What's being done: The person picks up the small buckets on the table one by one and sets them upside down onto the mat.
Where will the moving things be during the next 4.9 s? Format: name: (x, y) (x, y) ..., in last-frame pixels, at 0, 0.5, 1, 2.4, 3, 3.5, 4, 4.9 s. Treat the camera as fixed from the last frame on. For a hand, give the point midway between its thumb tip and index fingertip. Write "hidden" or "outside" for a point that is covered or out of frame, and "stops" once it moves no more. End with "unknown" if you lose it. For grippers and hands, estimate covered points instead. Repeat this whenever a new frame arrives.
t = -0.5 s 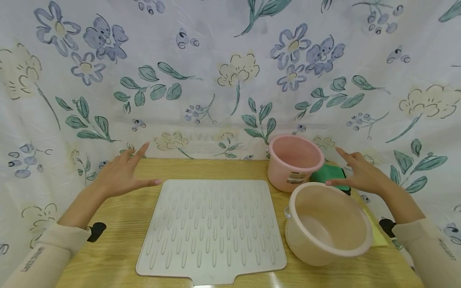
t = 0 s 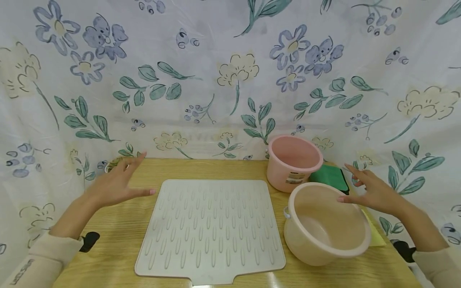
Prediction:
left hand: (143, 171) (143, 177) (141, 186) (149, 215) (150, 220) (150, 227) (148, 232) (146, 232)
right hand: (338, 180) (347, 193) (358, 204) (358, 214) (358, 216) (359, 218) (360, 220) (358, 223)

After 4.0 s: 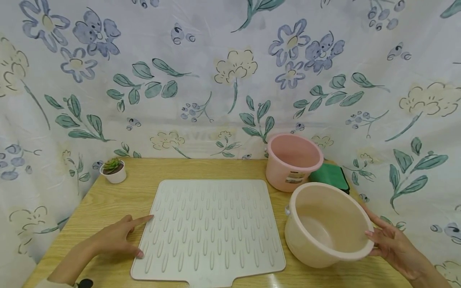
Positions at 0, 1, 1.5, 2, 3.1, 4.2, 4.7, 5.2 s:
cream plastic bucket: (328, 225) (325, 220) hidden hidden (296, 204) (279, 202) (270, 202) (265, 202)

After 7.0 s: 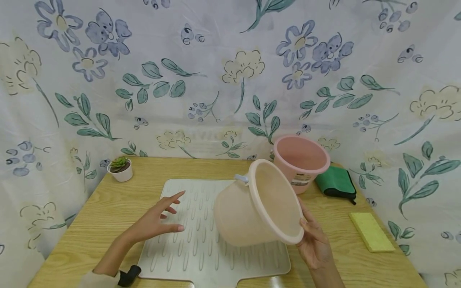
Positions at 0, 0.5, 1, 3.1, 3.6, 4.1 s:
cream plastic bucket: (259, 206) (255, 206) (251, 206) (239, 205) (238, 205) (223, 202)
left hand: (179, 208) (188, 205) (198, 202) unknown
right hand: (294, 209) (290, 209) (287, 210) (277, 208) (276, 209) (273, 208)

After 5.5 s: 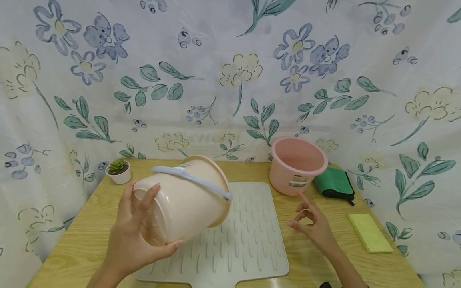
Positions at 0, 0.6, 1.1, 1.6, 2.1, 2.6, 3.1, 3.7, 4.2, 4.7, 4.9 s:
cream plastic bucket: (184, 201) (165, 206) (155, 212) (153, 218) (166, 217) (168, 216) (168, 216) stops
left hand: (166, 215) (151, 221) (144, 225) (146, 229) (164, 217) (172, 206) (177, 202) (179, 200) (181, 198) (183, 196) (183, 195)
right hand: (289, 206) (295, 205) (303, 205) (305, 200) (303, 194) (304, 193) (308, 186) (308, 179) (309, 176) (310, 173) (312, 171)

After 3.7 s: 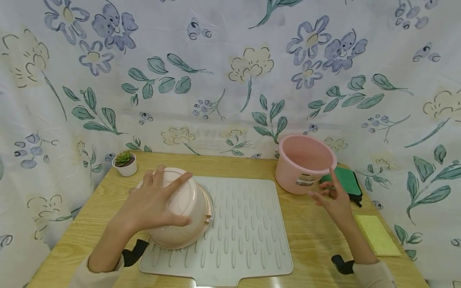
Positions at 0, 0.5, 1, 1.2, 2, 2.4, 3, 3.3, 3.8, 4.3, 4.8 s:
left hand: (186, 196) (187, 194) (189, 192) (190, 191) (191, 189) (191, 189) (192, 186) stops
right hand: (317, 179) (318, 176) (319, 173) (321, 171) (325, 166) (325, 164) (321, 161) (321, 162) (325, 165) (331, 168) (332, 175)

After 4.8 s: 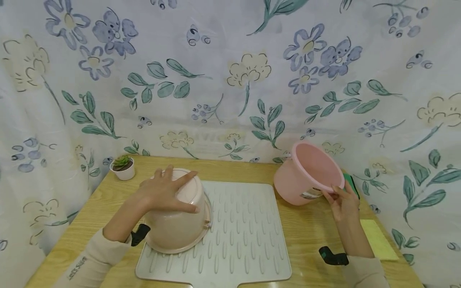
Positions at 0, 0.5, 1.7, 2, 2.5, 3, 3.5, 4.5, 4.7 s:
pink plastic bucket: (308, 174) (309, 177) (307, 182) (307, 182) (307, 184) (304, 184) (300, 186) (295, 189) (295, 190)
left hand: (191, 189) (191, 188) (187, 177) (192, 178) (202, 179) (212, 182) (225, 185) (233, 191) (234, 192)
right hand: (330, 178) (332, 183) (335, 193) (336, 194) (337, 196) (337, 200) (334, 203) (329, 204) (330, 205)

